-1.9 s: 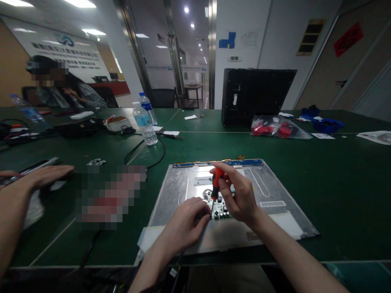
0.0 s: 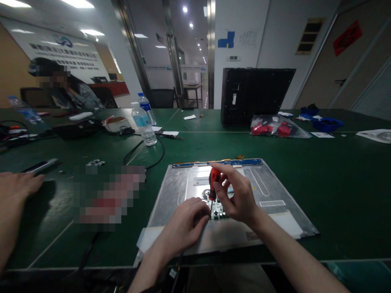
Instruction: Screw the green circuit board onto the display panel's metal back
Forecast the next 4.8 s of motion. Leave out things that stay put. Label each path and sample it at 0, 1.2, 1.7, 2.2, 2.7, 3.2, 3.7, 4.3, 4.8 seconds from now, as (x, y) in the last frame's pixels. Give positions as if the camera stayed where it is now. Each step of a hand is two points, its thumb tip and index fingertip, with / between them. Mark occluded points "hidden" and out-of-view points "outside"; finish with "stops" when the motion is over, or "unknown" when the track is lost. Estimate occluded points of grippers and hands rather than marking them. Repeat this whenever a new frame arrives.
right hand: (215, 186)/(210, 167) (216, 188)/(210, 168) (211, 190)/(209, 171) (208, 190)/(211, 175) (212, 187)/(211, 172) (215, 188)/(209, 168) (216, 188)/(208, 167) (207, 192)/(209, 173) (211, 190)/(209, 172)

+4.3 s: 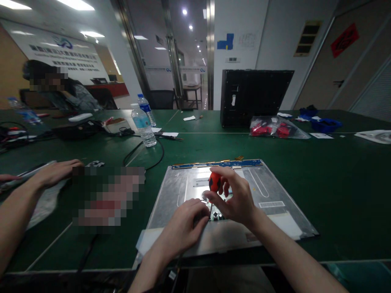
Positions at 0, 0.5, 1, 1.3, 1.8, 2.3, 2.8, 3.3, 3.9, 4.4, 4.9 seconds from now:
right hand: (206, 194)/(209, 174) (210, 191)/(209, 173) (210, 190)/(209, 172) (212, 188)/(207, 167) (211, 190)/(208, 166) (211, 190)/(208, 166) (210, 192)/(208, 167) (210, 192)/(208, 168) (208, 194)/(206, 172) (209, 194)/(207, 170) (211, 193)/(210, 169)

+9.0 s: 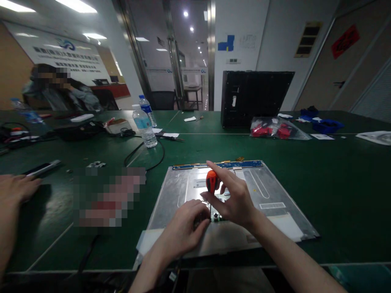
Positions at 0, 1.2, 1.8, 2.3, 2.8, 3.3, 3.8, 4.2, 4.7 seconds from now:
right hand: (205, 194)/(206, 167) (206, 193)/(207, 169) (210, 192)/(208, 165) (212, 193)/(211, 162) (210, 193)/(212, 164) (209, 193)/(209, 161) (205, 194)/(208, 163) (208, 194)/(210, 162) (214, 186)/(218, 155)

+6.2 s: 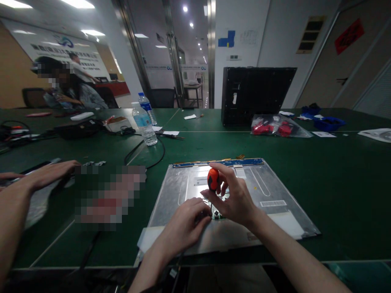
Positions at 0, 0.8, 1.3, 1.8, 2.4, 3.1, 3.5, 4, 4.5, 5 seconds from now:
orange and black screwdriver: (213, 183) (245, 163) (287, 205) (263, 206) (262, 209) (241, 165) (241, 167) (241, 168) (249, 157) (246, 159)
metal-backed display panel: (222, 205) (222, 205) (218, 201) (211, 201) stops
left hand: (207, 218)/(213, 219) (197, 201)/(198, 196) (191, 201)/(187, 186) (190, 184)/(177, 192) (198, 177)/(194, 178) (217, 178)/(216, 179) (226, 185)/(226, 186) (226, 189)/(229, 188) stops
right hand: (205, 192)/(209, 167) (239, 164)/(246, 148) (278, 189)/(275, 182) (258, 193)/(255, 184) (255, 196)/(252, 187) (237, 155)/(238, 153) (237, 158)/(239, 155) (238, 158)/(239, 155) (246, 153)/(252, 141) (242, 158)/(248, 141)

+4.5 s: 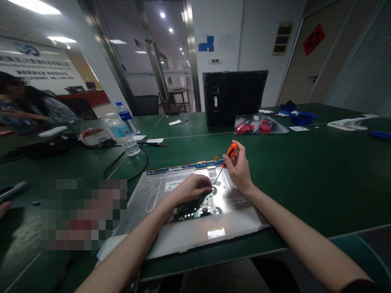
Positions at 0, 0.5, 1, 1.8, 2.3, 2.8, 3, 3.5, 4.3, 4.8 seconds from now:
orange and black screwdriver: (228, 159) (225, 161) (222, 163) (215, 164) (214, 163) stops
right hand: (224, 155)/(230, 143) (219, 160)/(225, 144) (216, 164)/(221, 147) (212, 169)/(214, 145) (209, 169)/(214, 146) (209, 171)/(213, 147) (212, 173)/(212, 147) (208, 172)/(214, 147) (212, 170)/(212, 148) (211, 171)/(212, 148)

